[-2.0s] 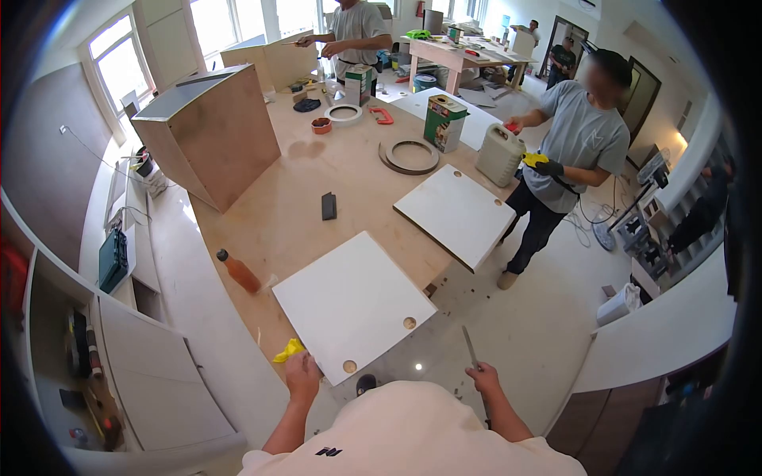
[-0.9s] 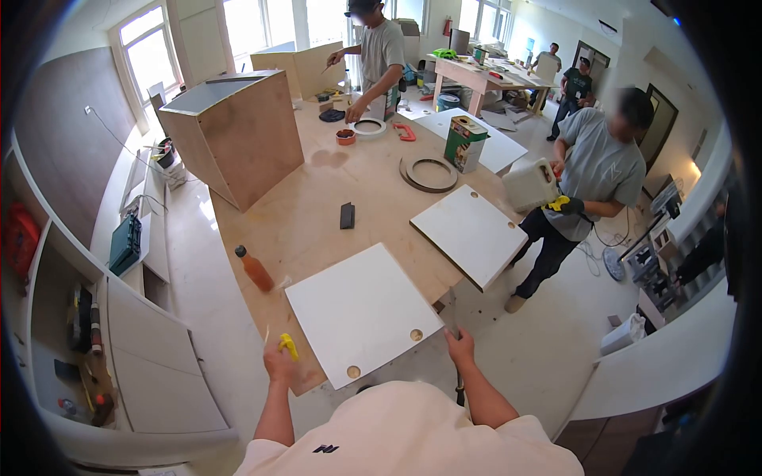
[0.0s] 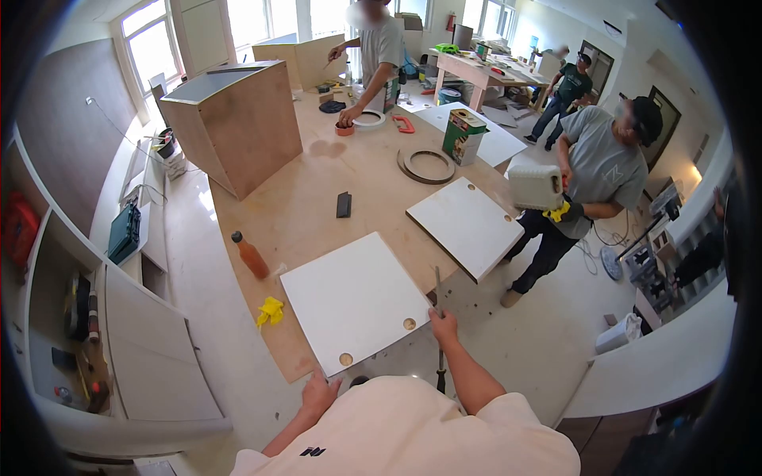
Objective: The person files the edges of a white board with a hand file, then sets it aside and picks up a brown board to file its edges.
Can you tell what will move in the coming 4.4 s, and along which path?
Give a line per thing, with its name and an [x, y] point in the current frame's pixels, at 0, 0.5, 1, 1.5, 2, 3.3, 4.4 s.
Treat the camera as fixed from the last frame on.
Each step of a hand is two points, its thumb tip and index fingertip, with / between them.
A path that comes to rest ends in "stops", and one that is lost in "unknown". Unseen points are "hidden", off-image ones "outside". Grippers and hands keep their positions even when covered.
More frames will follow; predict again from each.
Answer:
white board with two hinge holes: [356, 301] [358, 301] [372, 297] [375, 297] [375, 294] [368, 289] [367, 282]
left hand: [339, 383]/[320, 370] [330, 373]/[324, 365] [344, 370]/[338, 358] [343, 372]/[337, 362] [340, 364]/[337, 354] [340, 364]/[336, 354] [369, 318]/[362, 295]
right hand: [430, 310]/[436, 311] [427, 315]/[434, 310] [440, 312]/[447, 307] [440, 313]/[447, 310] [438, 311]/[445, 308] [435, 305]/[444, 303] [447, 315]/[455, 314]

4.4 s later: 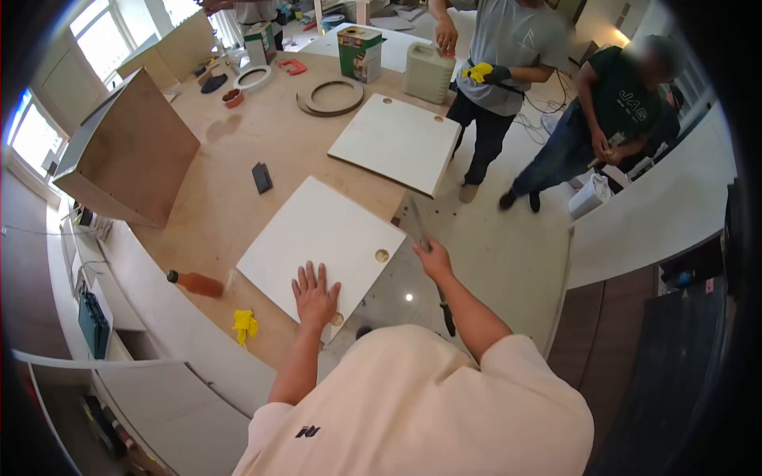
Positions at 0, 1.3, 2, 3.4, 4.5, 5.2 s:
metal hand file with black handle: [430, 259] [464, 295] [441, 279] [475, 277] [493, 286] [480, 288]
left hand: [339, 285]/[321, 264] [304, 284]/[286, 266] [365, 277]/[354, 258] [407, 240]/[403, 236] [407, 233]/[405, 233] [402, 246]/[402, 243]
right hand: [416, 246]/[424, 240] [451, 293]/[457, 287] [426, 269]/[431, 257] [469, 272]/[470, 262] [488, 280]/[489, 270] [474, 281]/[476, 272]

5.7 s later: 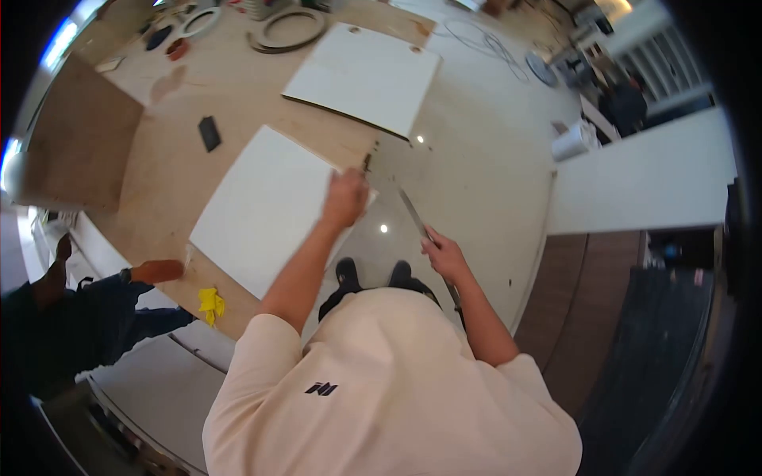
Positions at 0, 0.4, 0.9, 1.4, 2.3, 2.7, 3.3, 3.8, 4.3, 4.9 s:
white board with two hinge holes: [276, 212] [276, 212] [276, 212] [276, 212] [276, 212] [283, 218] [293, 225] [291, 224] stops
metal hand file with black handle: [431, 243] [423, 241] [413, 241] [425, 239] [434, 235] [431, 240] [416, 235] [413, 231] [395, 233] [389, 215]
left hand: [367, 187]/[364, 183] [367, 187]/[363, 183] [333, 186]/[310, 167] [334, 188]/[311, 168] [316, 198]/[297, 173] [227, 201]/[210, 197] [241, 205]/[225, 196] [307, 225]/[287, 203] [315, 290]/[297, 267] [307, 328]/[289, 316]
right hand: [422, 240]/[425, 225] [415, 241]/[415, 228] [408, 241]/[405, 226] [418, 238]/[416, 221] [422, 234]/[426, 215] [420, 240]/[427, 222] [404, 238]/[411, 218] [398, 232]/[399, 222] [381, 235]/[388, 217] [374, 216]/[382, 204]

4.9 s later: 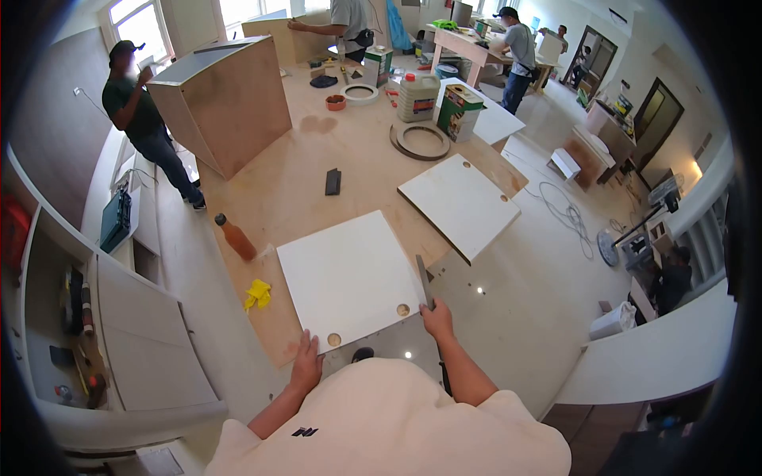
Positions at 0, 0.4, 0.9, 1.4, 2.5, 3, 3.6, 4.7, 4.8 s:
metal hand file with black handle: [432, 312] [448, 331] [453, 343] [455, 334] [438, 316] [441, 310] [446, 330] [444, 320] [447, 331]
left hand: [322, 359]/[315, 339] [333, 332]/[332, 320] [403, 274]/[389, 250] unknown
right hand: [421, 306]/[430, 301] [440, 325]/[443, 315] [451, 342]/[452, 332] [452, 336]/[451, 325] [438, 318]/[437, 308] [441, 315]/[440, 303] [445, 332]/[442, 322] [444, 324]/[442, 314] [445, 332]/[442, 323]

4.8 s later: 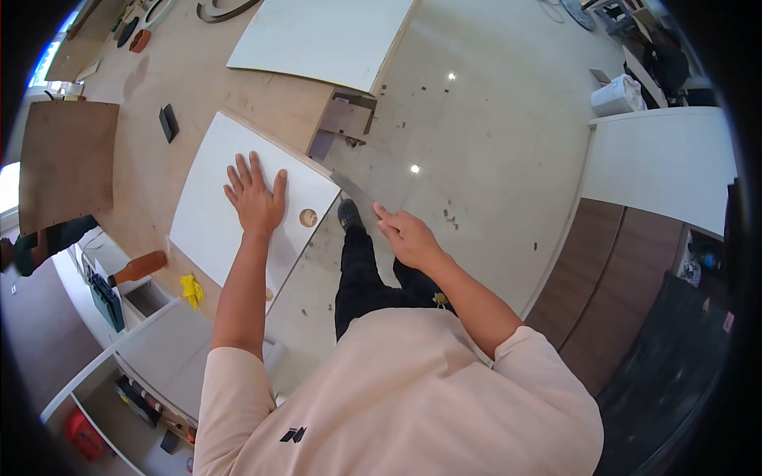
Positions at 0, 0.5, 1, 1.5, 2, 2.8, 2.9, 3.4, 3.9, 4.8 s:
metal hand file with black handle: [382, 214] [364, 192] [370, 202] [404, 212] [420, 231] [380, 198] [393, 212] [379, 227] [374, 221] [427, 235]
right hand: [378, 221]/[372, 205] [367, 198]/[359, 180] [369, 207]/[364, 188] [399, 213]/[395, 195] [417, 237]/[414, 217] [377, 210]/[373, 190] [390, 219]/[388, 198] [377, 237]/[373, 218] [368, 227]/[363, 209] [423, 243]/[423, 222]

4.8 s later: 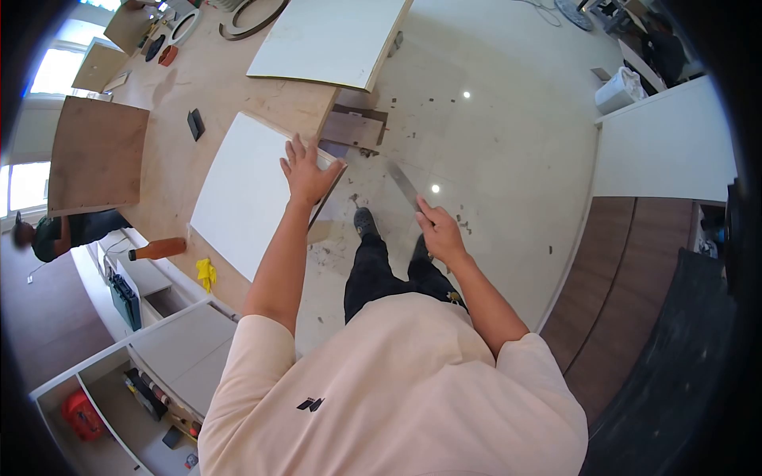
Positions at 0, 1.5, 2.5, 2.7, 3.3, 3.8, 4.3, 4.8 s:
metal hand file with black handle: [421, 211] [454, 178] [463, 192] [456, 195] [392, 187] [390, 187] [379, 184] [365, 175]
left hand: [337, 160]/[313, 137] [315, 226]/[293, 212] [346, 179]/[325, 158] [344, 166]/[317, 149] [313, 149]/[282, 137] stops
right hand: [418, 218]/[418, 199] [444, 179]/[440, 166] [460, 194]/[454, 181] [451, 198]/[446, 188] [392, 187]/[383, 181] [390, 187]/[383, 181] [379, 186]/[371, 178] [364, 174]/[356, 169]

